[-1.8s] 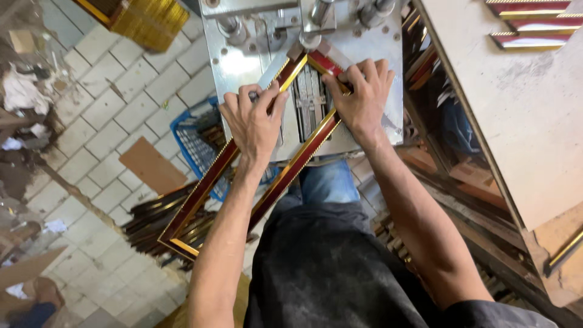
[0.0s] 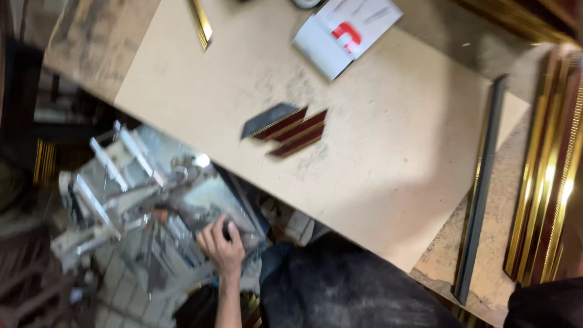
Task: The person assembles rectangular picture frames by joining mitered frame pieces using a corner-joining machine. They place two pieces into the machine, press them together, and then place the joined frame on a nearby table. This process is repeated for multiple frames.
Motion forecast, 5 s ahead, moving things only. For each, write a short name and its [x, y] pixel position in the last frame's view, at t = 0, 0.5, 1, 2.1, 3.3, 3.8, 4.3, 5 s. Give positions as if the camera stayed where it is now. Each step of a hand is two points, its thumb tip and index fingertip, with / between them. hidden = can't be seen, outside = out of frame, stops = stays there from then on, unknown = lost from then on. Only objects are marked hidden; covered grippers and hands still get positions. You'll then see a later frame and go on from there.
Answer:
long red and gold frame strip: [481, 187] [479, 180] [473, 190] [252, 289] hidden hidden [251, 227] [240, 239]
short red and gold frame piece: [299, 141] [299, 141] [284, 157] [157, 264] hidden hidden [162, 226] [164, 226]
left hand: [231, 224]/[223, 218] [284, 170]/[270, 156] [279, 170]/[271, 165] [171, 272]/[169, 269] [162, 231]/[151, 237] [161, 234]/[145, 220] [178, 226]/[176, 226] [188, 229]/[175, 223]

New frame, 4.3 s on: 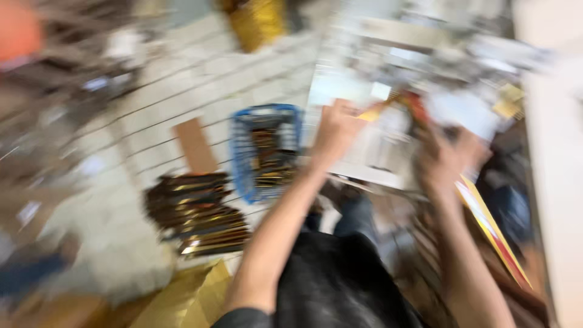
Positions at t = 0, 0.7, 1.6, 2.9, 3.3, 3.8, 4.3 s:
long red and gold frame strip: [466, 190] [474, 193] outside outside stops
short red and gold frame piece: [378, 109] [375, 111] outside hidden hidden hidden hidden
long red and gold frame strip: hidden hidden hidden [538, 276] [456, 186] stops
short red and gold frame piece: outside outside hidden [367, 126] [377, 107] stops
left hand: [367, 122]/[368, 120] [367, 133]/[363, 116] [378, 187]/[381, 176] [347, 137]/[346, 128] [356, 124]/[355, 111] [361, 128]/[364, 111] [364, 130]/[361, 113]
right hand: [427, 141]/[432, 119] [420, 139]/[430, 135] [533, 289]/[570, 284] [539, 302]/[526, 288] [442, 189]/[450, 174] [409, 137]/[418, 126] [412, 133]/[422, 133]

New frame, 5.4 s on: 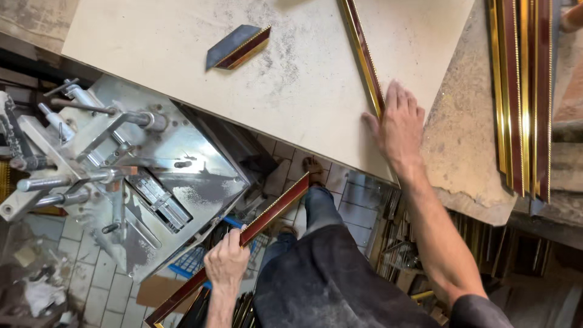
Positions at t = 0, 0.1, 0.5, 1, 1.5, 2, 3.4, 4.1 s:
long red and gold frame strip: [368, 73] [371, 62] [299, 80] [196, 290] [164, 272] [155, 275] outside [115, 294]
short red and gold frame piece: hidden outside outside [180, 167] [169, 162] [171, 164] hidden outside
long red and gold frame strip: [232, 248] [240, 237] [265, 204] [191, 312] [137, 268] [140, 268] outside [205, 276]
short red and gold frame piece: hidden hidden [175, 286] outside outside outside [137, 308] [199, 176]
left hand: [238, 233]/[236, 234] [245, 226]/[241, 228] [256, 214]/[243, 200] [192, 304]/[179, 303] [156, 229]/[137, 217] [162, 201]/[147, 197] outside [177, 199]/[168, 197]
right hand: [359, 117]/[384, 87] [377, 108]/[397, 80] [286, 160]/[282, 160] [201, 175]/[189, 160] [182, 171]/[184, 161] [177, 172]/[184, 162] [186, 179]/[184, 153] [200, 190]/[199, 176]

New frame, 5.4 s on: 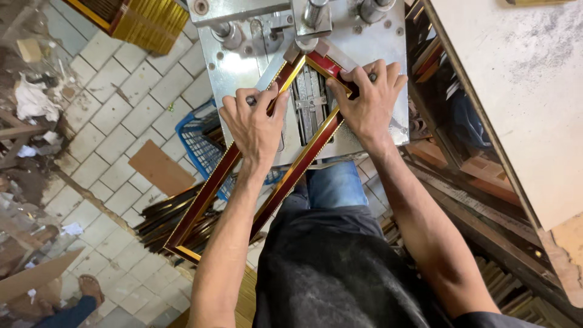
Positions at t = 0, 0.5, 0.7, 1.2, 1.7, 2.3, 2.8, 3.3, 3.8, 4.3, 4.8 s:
long red and gold frame strip: [232, 155] [227, 151] [256, 169] outside outside hidden hidden hidden hidden hidden hidden
short red and gold frame piece: [185, 254] [181, 255] [271, 160] outside hidden hidden hidden hidden hidden hidden hidden
long red and gold frame strip: [291, 180] [283, 177] [299, 208] outside outside hidden hidden hidden hidden hidden hidden
short red and gold frame piece: [328, 69] [334, 66] [356, 135] outside hidden hidden hidden hidden hidden hidden hidden
short red and gold frame piece: outside outside outside outside [500, 17] [480, 82] [485, 85] [505, 89] [428, 113] [369, 149] [285, 102]
long red and gold frame strip: hidden hidden hidden hidden hidden outside outside outside outside [468, 150] [414, 142]
left hand: [286, 98]/[274, 89] [259, 134]/[227, 109] [248, 179]/[226, 173] [428, 103]/[432, 75] [436, 40]/[436, 14] [419, 94]/[415, 82] [423, 95]/[418, 83] [437, 97]/[431, 87] [383, 130]/[383, 125] [363, 168]/[347, 161] [284, 114]/[275, 105]
right hand: [327, 83]/[346, 79] [332, 94]/[342, 63] [328, 182]/[326, 177] outside outside outside outside outside outside [470, 140]/[496, 139] [381, 133]/[380, 111]

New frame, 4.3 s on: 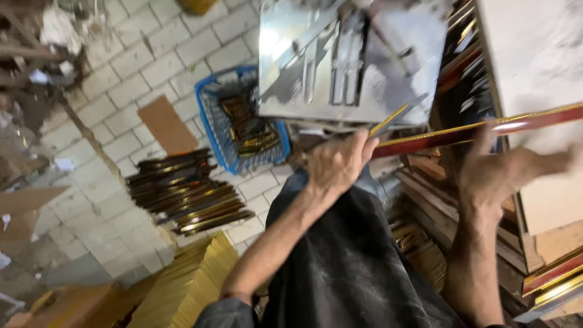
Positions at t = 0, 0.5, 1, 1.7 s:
short red and gold frame piece: [394, 117] [320, 65] [335, 36] [333, 37]
long red and gold frame strip: [487, 130] [429, 135] [424, 117] [424, 118]
left hand: [379, 141]/[366, 133] [312, 84]/[305, 72] [322, 71]/[320, 50] [319, 76]/[314, 60]
right hand: [491, 124]/[517, 119] [399, 122]/[404, 99] [380, 76]/[385, 58] [375, 77]/[379, 66]

